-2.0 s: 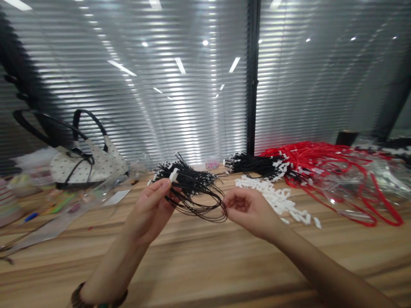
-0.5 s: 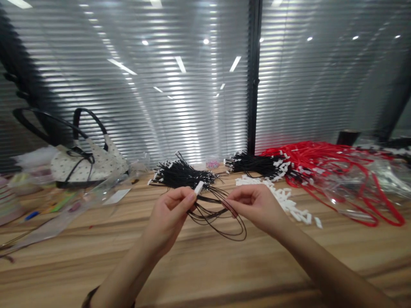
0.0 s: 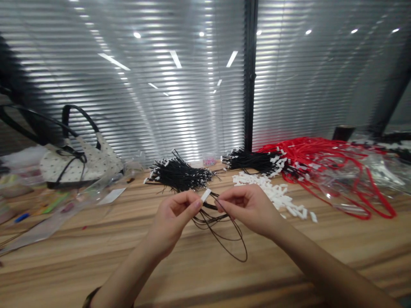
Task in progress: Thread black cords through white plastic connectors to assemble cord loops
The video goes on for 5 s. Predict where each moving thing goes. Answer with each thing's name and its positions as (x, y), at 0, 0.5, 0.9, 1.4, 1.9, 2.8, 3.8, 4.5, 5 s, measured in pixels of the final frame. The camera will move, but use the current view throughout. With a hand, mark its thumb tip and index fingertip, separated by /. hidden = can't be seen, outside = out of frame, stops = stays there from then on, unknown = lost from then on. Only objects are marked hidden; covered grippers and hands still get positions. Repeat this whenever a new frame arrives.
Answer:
black cord bundle with large white connectors: (216, 217) (200, 204) (203, 205) (207, 204) (204, 203) (205, 200) (214, 218) (214, 219) (217, 219)
left hand: (204, 201)/(203, 209) (181, 182)/(182, 184) (183, 187)/(186, 187) (190, 194)/(191, 200) (191, 188)/(190, 192) (192, 191)/(192, 197) (214, 203)/(214, 206) (213, 201)/(212, 207) (213, 204)/(211, 213)
right hand: (215, 205)/(215, 209) (217, 216)/(225, 211) (221, 208)/(225, 207) (221, 196)/(231, 203) (219, 187)/(219, 202) (223, 198)/(230, 201) (220, 207)/(214, 210) (219, 206)/(212, 208) (217, 206)/(209, 210)

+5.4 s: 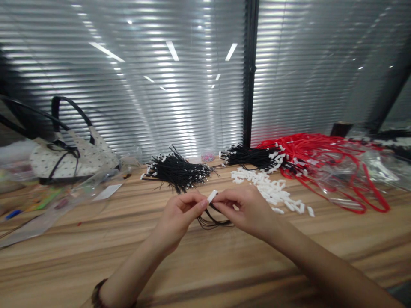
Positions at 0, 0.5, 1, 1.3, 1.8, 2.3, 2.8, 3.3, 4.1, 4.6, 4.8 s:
black cord bundle with large white connectors: (213, 216) (202, 203) (198, 201) (200, 200) (199, 200) (199, 202) (201, 203) (211, 207) (215, 218) stops
left hand: (212, 201)/(210, 209) (191, 188)/(192, 192) (180, 182)/(180, 181) (177, 183)/(178, 179) (171, 184)/(170, 179) (166, 180)/(166, 176) (174, 181)/(173, 179) (195, 189)/(195, 193) (205, 192)/(204, 198) stops
right hand: (216, 204)/(210, 207) (222, 203)/(218, 206) (222, 197)/(220, 200) (217, 196)/(227, 187) (219, 202)/(216, 204) (231, 195)/(222, 204) (230, 201)/(220, 205) (212, 190)/(212, 199) (207, 201)/(209, 203) (207, 201)/(207, 204) (208, 204)/(211, 209)

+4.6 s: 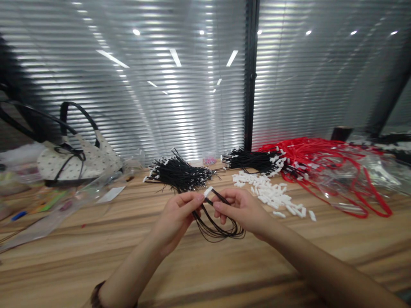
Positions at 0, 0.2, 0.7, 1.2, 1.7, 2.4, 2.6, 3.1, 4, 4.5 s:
black cord bundle with large white connectors: (218, 221) (219, 222) (219, 223) (220, 224) (213, 216) (225, 242) (224, 239) (197, 224) (197, 216) (200, 181)
left hand: (209, 197)/(208, 202) (208, 198)/(208, 204) (208, 197)/(208, 204) (209, 197)/(209, 204) (201, 189)/(198, 194) (217, 207)/(214, 215) (211, 199)/(204, 211) (177, 182)/(175, 187) (168, 178)/(171, 182) (156, 177)/(158, 178)
right hand: (210, 204)/(210, 207) (210, 207)/(213, 212) (209, 206)/(214, 212) (208, 204)/(213, 210) (209, 202)/(216, 210) (210, 204)/(209, 200) (221, 188)/(221, 198) (227, 192)/(237, 203) (230, 195)/(225, 195) (240, 176)/(244, 174)

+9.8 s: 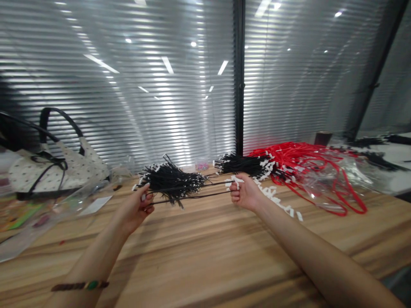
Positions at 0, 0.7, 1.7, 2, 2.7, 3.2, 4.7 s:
right hand: (234, 177)/(237, 183) (233, 179)/(236, 183) (232, 179)/(237, 181) (236, 177)/(243, 180) (236, 171)/(241, 177) (234, 175)/(236, 177) (224, 185)/(228, 180)

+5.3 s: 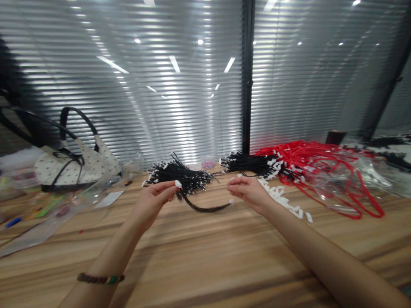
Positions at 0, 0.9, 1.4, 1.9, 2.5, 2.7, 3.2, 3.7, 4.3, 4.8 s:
black cord bundle with large white connectors: (204, 209) (219, 206) (218, 210) stops
thin black cord bundle with small white connectors: hidden hidden hidden (259, 146) (210, 179) (220, 181) (221, 185) (222, 184) (222, 187) (215, 196)
left hand: (181, 188)/(180, 183) (202, 218)/(207, 209) (200, 222)/(205, 225) (201, 221)/(205, 225) (189, 194)/(186, 185) (184, 194)/(186, 188) (182, 190)/(186, 192) (180, 189)/(185, 194) (185, 187)/(188, 196) (178, 203)/(172, 213)
right hand: (226, 189)/(230, 184) (265, 168)/(264, 163) (273, 176)/(272, 162) (270, 143)/(270, 145) (246, 156)/(245, 156) (259, 173)/(261, 171) (264, 177)/(262, 177) (262, 179)/(261, 179) (260, 179)/(261, 180) (248, 197)/(245, 192)

